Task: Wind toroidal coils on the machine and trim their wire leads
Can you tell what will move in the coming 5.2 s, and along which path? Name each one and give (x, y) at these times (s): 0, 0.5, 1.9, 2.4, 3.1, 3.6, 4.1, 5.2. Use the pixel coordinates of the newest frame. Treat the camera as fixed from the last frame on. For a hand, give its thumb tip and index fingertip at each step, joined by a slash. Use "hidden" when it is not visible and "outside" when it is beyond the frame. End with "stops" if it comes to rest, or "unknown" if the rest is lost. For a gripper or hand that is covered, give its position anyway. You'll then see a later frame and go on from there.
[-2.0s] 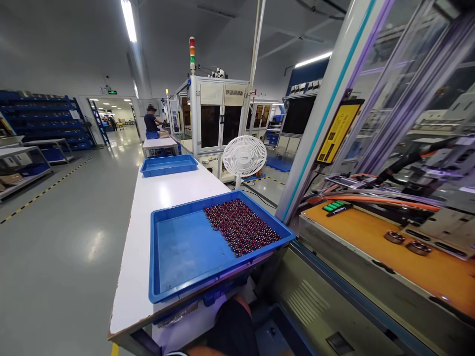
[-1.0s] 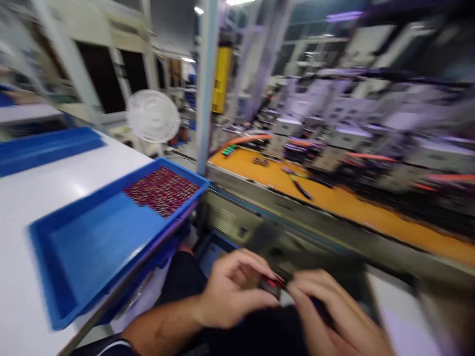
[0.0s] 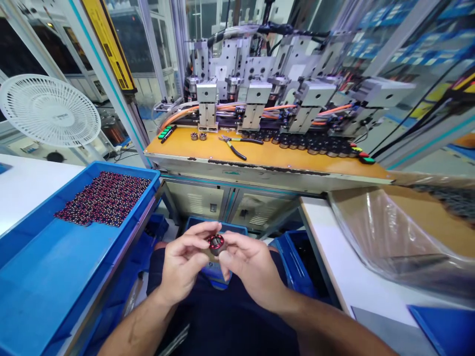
copper-wound toroidal coil: (216, 242) (221, 253) (178, 241) (174, 242) (167, 242) (185, 244) (188, 243) (189, 246)
green and black wire cutters: (236, 144) (236, 144) (236, 144) (236, 144) (242, 241) (230, 273) (230, 271) (240, 281)
left hand: (210, 252)/(207, 245) (232, 267)/(227, 241) (184, 250)/(188, 245) (180, 259)/(182, 236) (169, 248)/(169, 242) (186, 254)/(188, 246) (189, 253)/(192, 246) (191, 259)/(176, 252)
right hand: (217, 251)/(212, 246) (229, 257)/(224, 253) (226, 154)/(234, 152) unknown

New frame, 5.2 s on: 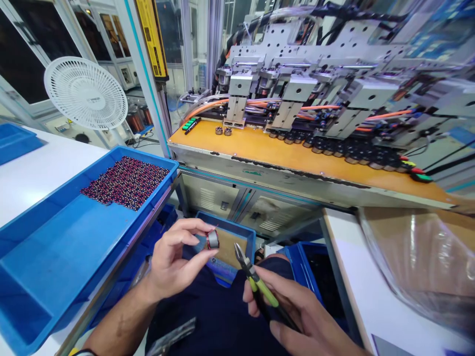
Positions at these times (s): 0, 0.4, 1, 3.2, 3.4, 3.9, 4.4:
copper-wound toroidal coil: (212, 239) (214, 243) (215, 247) (105, 211) (98, 208) hidden hidden
green and black wire cutters: (256, 283) (251, 285) (235, 276) (259, 143) (257, 142) (259, 136) (255, 138)
left hand: (211, 252)/(202, 242) (208, 254)/(213, 239) (208, 258)/(210, 238) (113, 207)/(109, 205) (113, 204)/(109, 204) (174, 148)/(170, 144) (231, 131)/(229, 128)
right hand: (278, 320)/(261, 269) (271, 326)/(259, 272) (259, 322)/(247, 267) (257, 148)/(263, 144) (255, 144)/(260, 143) (256, 143)/(261, 140) (254, 142)/(258, 139)

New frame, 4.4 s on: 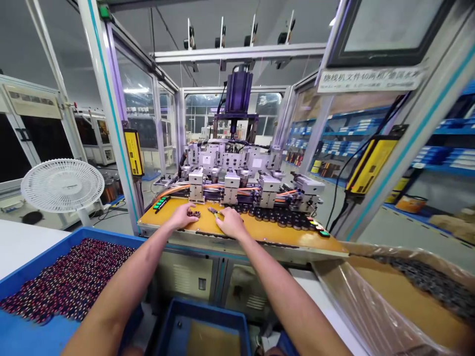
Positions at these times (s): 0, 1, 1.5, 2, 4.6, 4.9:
copper-wound toroidal coil: (190, 214) (182, 263) hidden hidden outside outside
left hand: (196, 210)/(195, 207) (188, 269)/(179, 244) unknown
right hand: (215, 218)/(218, 215) (216, 236)/(212, 219) unknown

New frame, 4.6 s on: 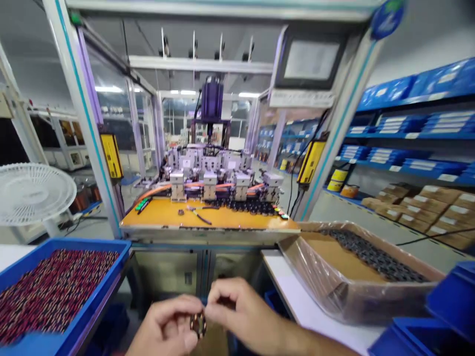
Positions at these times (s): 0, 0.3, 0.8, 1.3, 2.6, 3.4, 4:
copper-wound toroidal coil: (197, 323) (198, 332) (201, 333) (204, 337) (190, 323) (189, 337) (195, 325)
right hand: (201, 310)/(213, 319) (211, 314)/(214, 307) (188, 315)/(197, 320) (191, 307)/(201, 319) (201, 317)/(208, 336) (201, 343)/(195, 334) (207, 316)/(203, 325)

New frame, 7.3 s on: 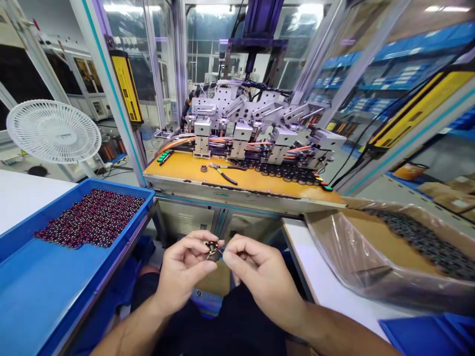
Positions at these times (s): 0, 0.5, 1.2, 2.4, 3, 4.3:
green and black wire cutters: (222, 172) (222, 172) (222, 172) (222, 172) (226, 176) (223, 276)
copper-wound toroidal coil: (214, 251) (217, 257) (216, 261) (205, 266) (187, 243) (193, 241)
left hand: (216, 266)/(207, 254) (210, 265)/(209, 246) (216, 270)/(222, 254) (203, 276)/(211, 270) (186, 248)/(187, 245) (193, 252)/(199, 246)
right hand: (222, 251)/(228, 267) (220, 264)/(213, 260) (221, 277)/(219, 267) (223, 205)/(227, 209) (225, 181)/(229, 176) (231, 309)/(210, 263)

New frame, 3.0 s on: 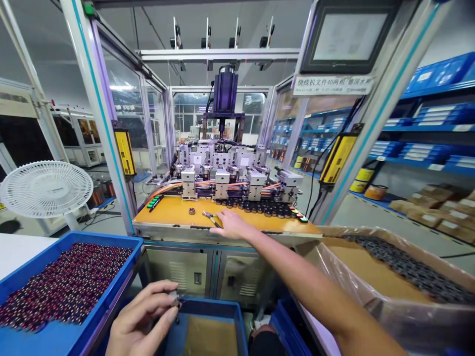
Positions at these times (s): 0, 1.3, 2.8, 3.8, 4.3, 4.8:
green and black wire cutters: (214, 219) (213, 338) (217, 348) hidden hidden (213, 212)
copper-wound toroidal coil: (176, 300) (182, 296) (185, 313) (157, 336) outside (31, 344)
left hand: (175, 307)/(175, 303) (182, 310)/(187, 301) (181, 332)/(173, 312) (160, 352)/(157, 329) (39, 344)/(39, 343) (55, 327)/(49, 326)
right hand: (213, 224)/(216, 219) outside/(199, 322) outside/(209, 325) unknown

